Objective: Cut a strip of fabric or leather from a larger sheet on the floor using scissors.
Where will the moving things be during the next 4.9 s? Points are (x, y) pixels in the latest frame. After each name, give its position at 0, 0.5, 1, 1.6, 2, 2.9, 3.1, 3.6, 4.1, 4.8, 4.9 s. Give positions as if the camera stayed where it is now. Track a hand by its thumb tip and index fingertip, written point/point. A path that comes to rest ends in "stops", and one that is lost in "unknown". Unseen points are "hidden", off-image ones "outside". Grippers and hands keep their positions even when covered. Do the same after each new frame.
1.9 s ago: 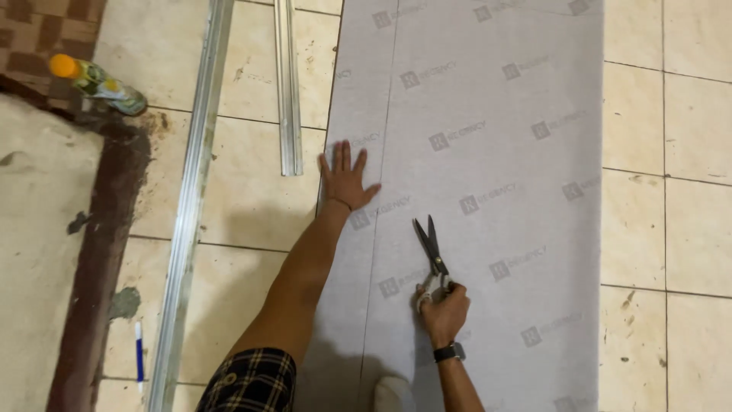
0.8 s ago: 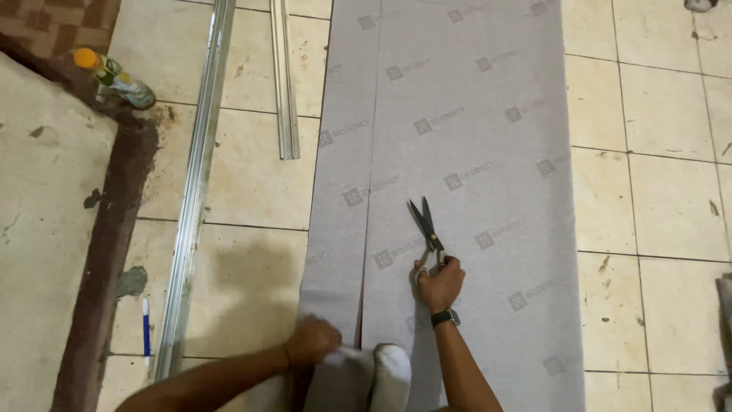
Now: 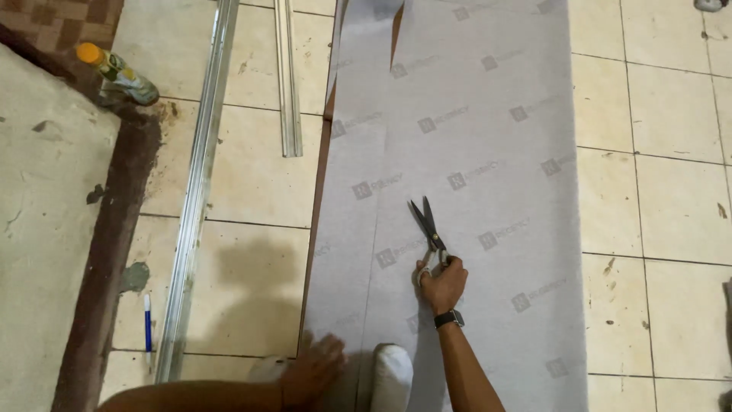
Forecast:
long brown leather strip with grey backing: (349, 229) (347, 236) (343, 208) (347, 218) (343, 200) (338, 208) (337, 200) (339, 202) stops
left hand: (332, 376)/(345, 352) (340, 354)/(347, 347) (389, 164)/(388, 110) (329, 358)/(338, 348) (352, 71)/(361, 44) (330, 250)/(332, 247) (347, 249)/(355, 202) (338, 281)/(344, 268) unknown

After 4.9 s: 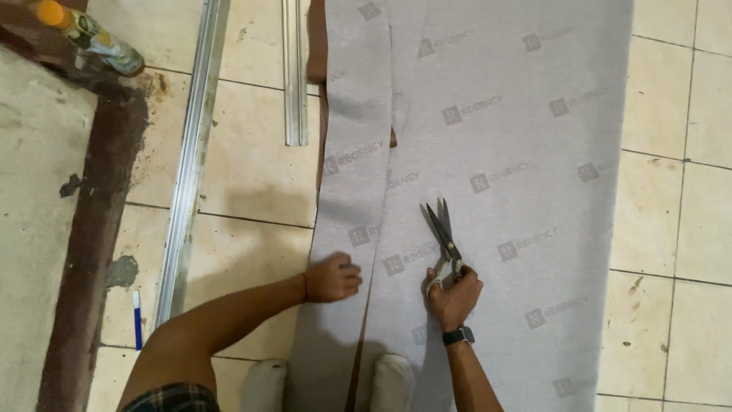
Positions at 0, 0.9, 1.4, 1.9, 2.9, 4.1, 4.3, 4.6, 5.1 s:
long brown leather strip with grey backing: (351, 200) (369, 187) (363, 202) (359, 218) (349, 198) (344, 218) (351, 193) (359, 188) (365, 165)
left hand: (345, 300)/(351, 286) (397, 35)/(396, 33) (340, 352)/(347, 303) (339, 380)/(352, 364) (343, 132)/(337, 131) unknown
right hand: (429, 271)/(461, 270) (430, 276)/(461, 273) (427, 271)/(458, 267) (426, 270)/(457, 268) (383, 157)/(384, 167) (372, 183)/(409, 103) (399, 84)/(442, 50) (445, 30)/(462, 24) (446, 88)/(447, 71)

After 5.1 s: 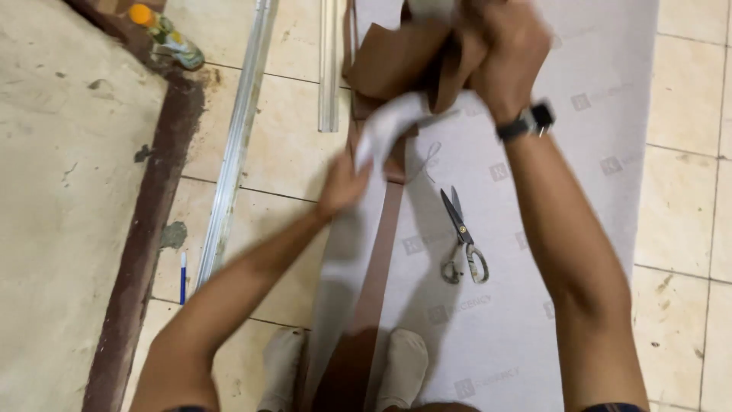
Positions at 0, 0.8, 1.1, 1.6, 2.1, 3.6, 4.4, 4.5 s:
long brown leather strip with grey backing: (391, 126) (367, 158) (350, 162) (348, 145) (354, 135) outside outside outside
left hand: (373, 166)/(371, 159) (418, 54)/(407, 19) (302, 292)/(335, 249) (302, 282)/(329, 228) (343, 235)/(348, 223) outside (434, 48)/(397, 22) (426, 60)/(404, 46)
right hand: (461, 45)/(462, 29) outside/(473, 2) (388, 128)/(411, 89) (371, 170)/(384, 143) (365, 162)/(376, 134) outside (486, 4)/outside (485, 2)/outside

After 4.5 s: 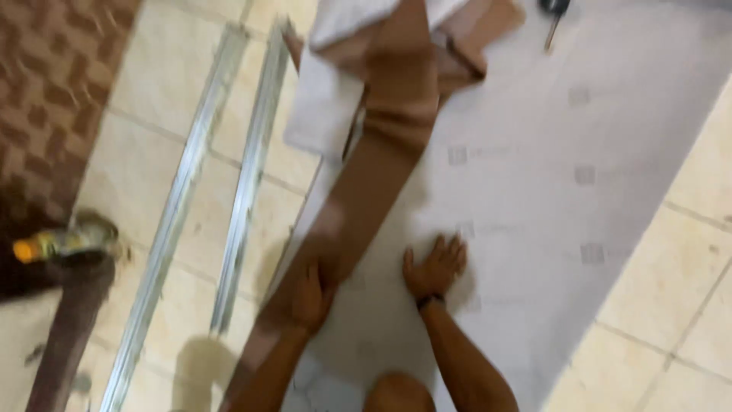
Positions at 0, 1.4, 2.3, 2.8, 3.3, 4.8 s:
long brown leather strip with grey backing: (398, 114) (381, 97) (367, 124) (372, 116) stops
shorter metal channel rail: (250, 177) (250, 177) (250, 177) (263, 155) (136, 235) (426, 223)
left hand: (333, 296)/(316, 269) (387, 158)/(392, 132) (305, 266)/(291, 246) (234, 301)/(215, 289) (54, 399)/(12, 408) (308, 209)/(301, 190)
right hand: (409, 252)/(444, 236) (410, 253)/(445, 238) (407, 257)/(442, 240) (409, 266)/(444, 244) (372, 324)/(387, 307) unknown

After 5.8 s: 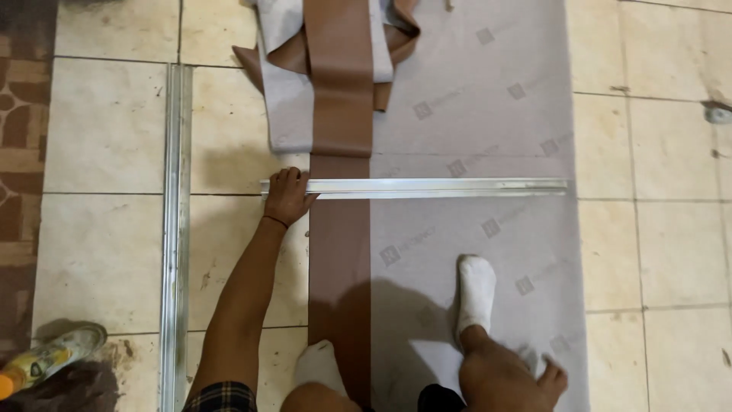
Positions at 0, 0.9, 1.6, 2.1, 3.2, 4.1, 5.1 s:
shorter metal channel rail: (414, 188) (445, 187) (453, 188) (433, 185) (426, 168) (440, 163) (429, 158)
left hand: (316, 196)/(307, 176) (335, 202)/(324, 174) (352, 169)/(368, 151) (353, 155)/(363, 145) (361, 149)/(349, 138) (334, 142)/(342, 126) (363, 159)/(344, 128)

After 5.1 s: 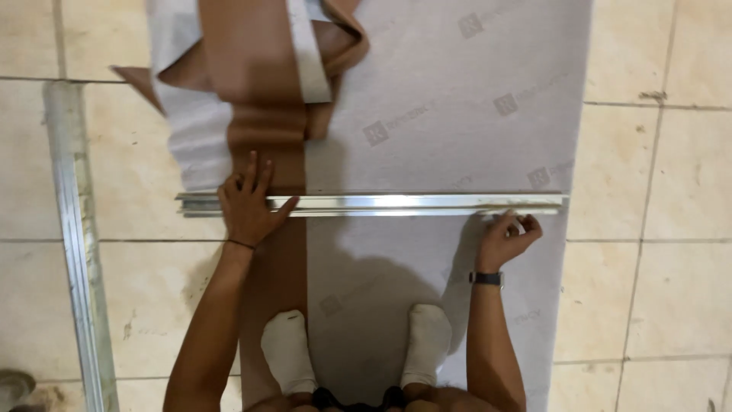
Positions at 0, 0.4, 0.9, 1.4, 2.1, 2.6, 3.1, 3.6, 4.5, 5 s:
shorter metal channel rail: (372, 205) (373, 204) (380, 206) (391, 204) (401, 205) (395, 204) stops
left hand: (296, 198)/(270, 161) (299, 198)/(274, 160) (308, 200)/(277, 163) (299, 200)/(272, 165) (273, 200)/(233, 162) (277, 202)/(268, 194) (278, 195)/(271, 185) stops
right hand: (504, 210)/(525, 211) (529, 205)/(546, 205) (541, 208)/(558, 205) (555, 209)/(567, 205) (554, 208)/(563, 205) (556, 208)/(562, 204) stops

